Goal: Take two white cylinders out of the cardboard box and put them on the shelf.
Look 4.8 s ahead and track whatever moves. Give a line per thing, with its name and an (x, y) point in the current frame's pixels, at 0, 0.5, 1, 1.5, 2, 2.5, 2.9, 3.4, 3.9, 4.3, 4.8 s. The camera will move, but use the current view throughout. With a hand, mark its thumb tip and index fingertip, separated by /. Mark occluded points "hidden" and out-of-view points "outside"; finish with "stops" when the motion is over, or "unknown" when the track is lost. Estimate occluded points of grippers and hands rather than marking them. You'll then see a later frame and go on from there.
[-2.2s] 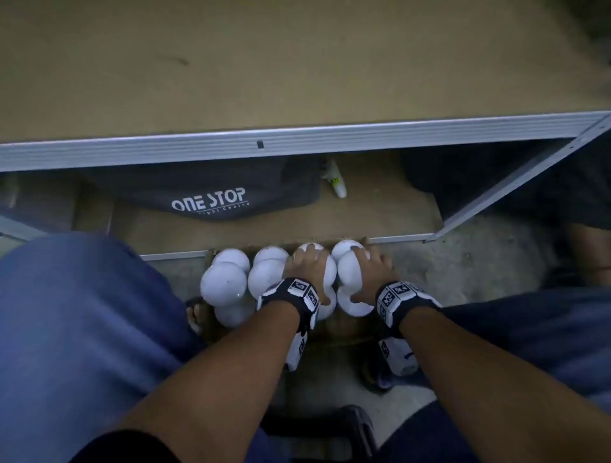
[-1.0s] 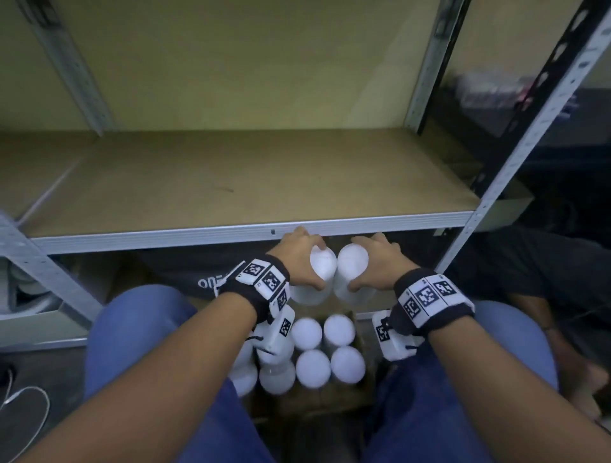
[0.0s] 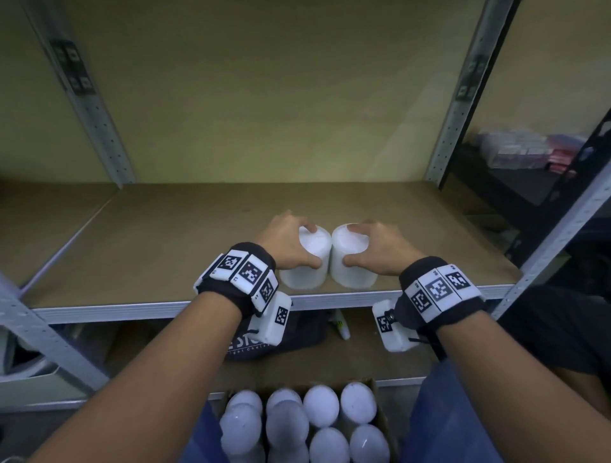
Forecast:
white cylinder: (307, 258) (309, 257) (311, 254) (324, 235) (350, 206) (363, 189) (365, 184) (356, 184) stops
white cylinder: (352, 256) (351, 255) (349, 253) (360, 236) (377, 208) (385, 190) (386, 185) (392, 184) stops
left hand: (320, 264)/(314, 230) (323, 267)/(317, 231) (310, 252)/(313, 252) (326, 228)/(330, 230) (351, 194)/(354, 199) (365, 178)/(367, 181) (366, 173)/(367, 175) (351, 200)/(346, 187) (313, 290)/(308, 270) (257, 391)/(256, 377) (250, 448)/(243, 401)
right hand: (339, 259)/(349, 227) (341, 262)/(349, 226) (359, 254)/(351, 241) (369, 232)/(363, 221) (383, 203)/(381, 194) (394, 183)/(390, 176) (396, 178)/(390, 170) (390, 209)/(388, 195) (348, 287)/(347, 269) (295, 378)/(296, 361) (275, 450)/(278, 402)

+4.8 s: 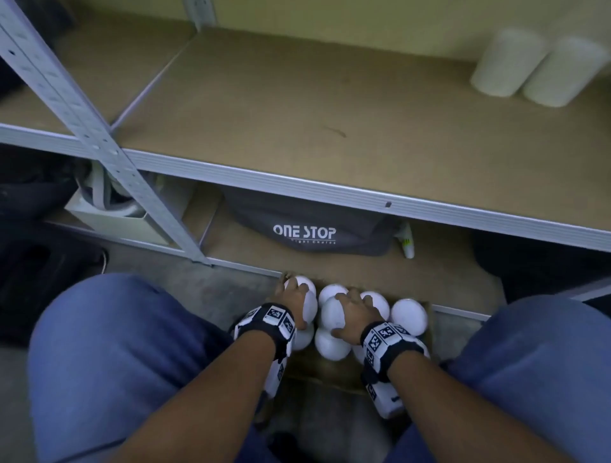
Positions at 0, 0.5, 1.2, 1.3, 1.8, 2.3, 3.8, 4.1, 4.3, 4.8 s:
white cylinder: (302, 306) (301, 306) (336, 272) (343, 268) (380, 196) (386, 144) (394, 100) (402, 81) (407, 73) (413, 54)
white cylinder: (336, 314) (333, 316) (375, 284) (384, 283) (441, 208) (438, 152) (444, 114) (444, 92) (444, 79) (446, 60)
left hand: (307, 325)/(304, 285) (306, 327)/(310, 290) (338, 298)/(349, 249) (347, 296)/(360, 239) (402, 223)/(405, 152) (414, 154)/(405, 107) (396, 94)/(412, 85) (399, 71)/(418, 65) (405, 62)/(420, 56) (411, 39)/(426, 33)
right hand: (329, 333)/(336, 296) (324, 334)/(329, 295) (362, 304)/(366, 255) (370, 305)/(372, 246) (429, 232)/(439, 157) (426, 155)/(436, 116) (461, 108)/(448, 97) (468, 79)/(455, 72) (466, 65)/(454, 59) (471, 45)/(460, 41)

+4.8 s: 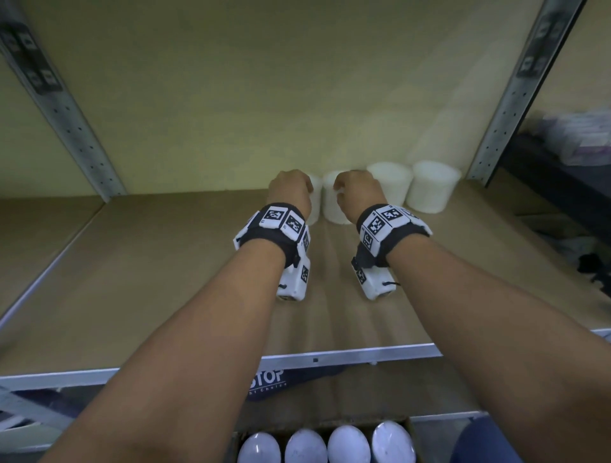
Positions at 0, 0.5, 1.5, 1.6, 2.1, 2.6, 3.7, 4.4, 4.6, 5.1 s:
white cylinder: (336, 197) (336, 188) (345, 188) stops
white cylinder: outside outside outside outside outside outside (365, 462) (300, 344) (289, 311) (285, 303)
white cylinder: outside outside outside outside outside outside outside (376, 353) (353, 313) (339, 303)
left hand: (298, 194)/(310, 185) (300, 182)/(311, 174) (384, 397)/(381, 368) (393, 434)/(389, 405) outside outside outside/(369, 437) (323, 386)/(310, 304) (309, 336)/(294, 276) (304, 322)/(287, 276)
right hand: (348, 190)/(340, 185) (349, 183)/(340, 179) (427, 397)/(422, 373) (435, 431)/(430, 406) outside outside outside/(411, 436) (360, 384)/(371, 301) (335, 334)/(346, 276) (324, 317)/(334, 269)

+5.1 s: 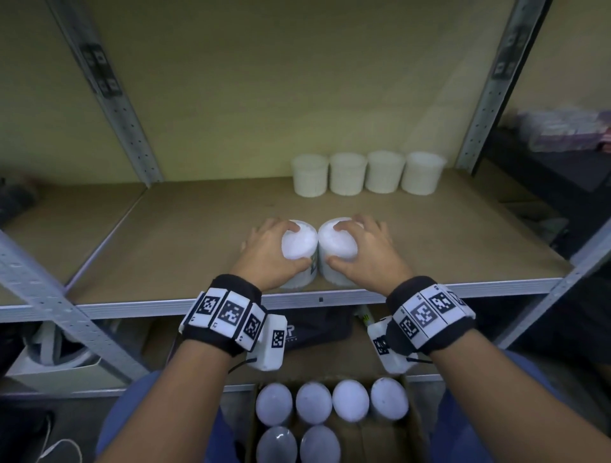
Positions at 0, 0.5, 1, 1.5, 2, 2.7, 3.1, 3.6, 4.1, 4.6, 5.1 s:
white cylinder: (298, 252) (296, 252) (289, 247) (255, 222) (239, 199) (241, 180) stops
white cylinder: (338, 249) (339, 251) (330, 244) (290, 217) (269, 194) (268, 179) (268, 178) (274, 178) stops
left hand: (312, 260)/(299, 231) (294, 255)/(298, 246) (283, 245)/(290, 238) (247, 219)/(252, 215) (228, 193)/(234, 191) (232, 171)/(235, 171) (237, 177)/(233, 166) (249, 227)/(248, 214) (275, 349)/(274, 336) (282, 456)/(278, 422) outside/(292, 427)
right hand: (327, 258)/(335, 227) (348, 249)/(338, 247) (336, 242)/(328, 239) (293, 209)/(287, 208) (270, 184)/(265, 185) (272, 169)/(266, 170) (271, 172)/(267, 165) (289, 231)/(291, 216) (299, 344)/(301, 334) (315, 450)/(320, 425) outside/(311, 443)

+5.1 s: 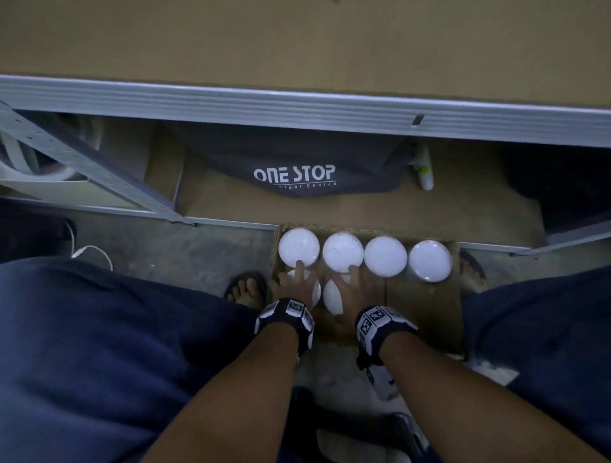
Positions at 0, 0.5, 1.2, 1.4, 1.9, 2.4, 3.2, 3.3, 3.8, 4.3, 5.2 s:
white cylinder: (305, 289) (308, 292) (342, 222) (369, 170) outside outside outside outside outside outside outside
white cylinder: (337, 295) (339, 297) (401, 230) (463, 181) outside (543, 3) outside outside outside outside outside
left hand: (309, 315)/(317, 272) (310, 307)/(314, 283) (355, 271)/(360, 179) (396, 237)/(415, 90) outside outside outside outside outside outside outside
right hand: (335, 328)/(336, 288) (328, 309)/(333, 273) (392, 283)/(392, 199) (477, 255)/(474, 113) outside outside outside outside outside outside outside

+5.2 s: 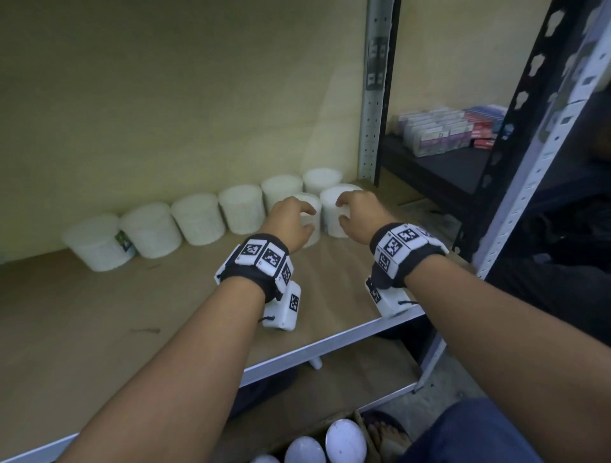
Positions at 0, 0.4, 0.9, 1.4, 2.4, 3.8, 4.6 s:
white cylinder: (305, 452) (305, 452) (305, 452) (313, 462) outside (200, 344) (199, 335)
white cylinder: (346, 442) (346, 442) (346, 442) (343, 445) (346, 452) (260, 324) (255, 314)
left hand: (309, 222)/(311, 209) (320, 281)/(315, 261) (326, 452)/(316, 435) outside/(317, 430) outside/(313, 441) (184, 396)/(177, 314) (191, 370)/(180, 315)
right hand: (344, 214)/(339, 201) (347, 291)/(339, 275) (364, 434)/(363, 429) (347, 462)/(343, 422) outside/(337, 431) (224, 379)/(225, 303) (226, 343)/(229, 298)

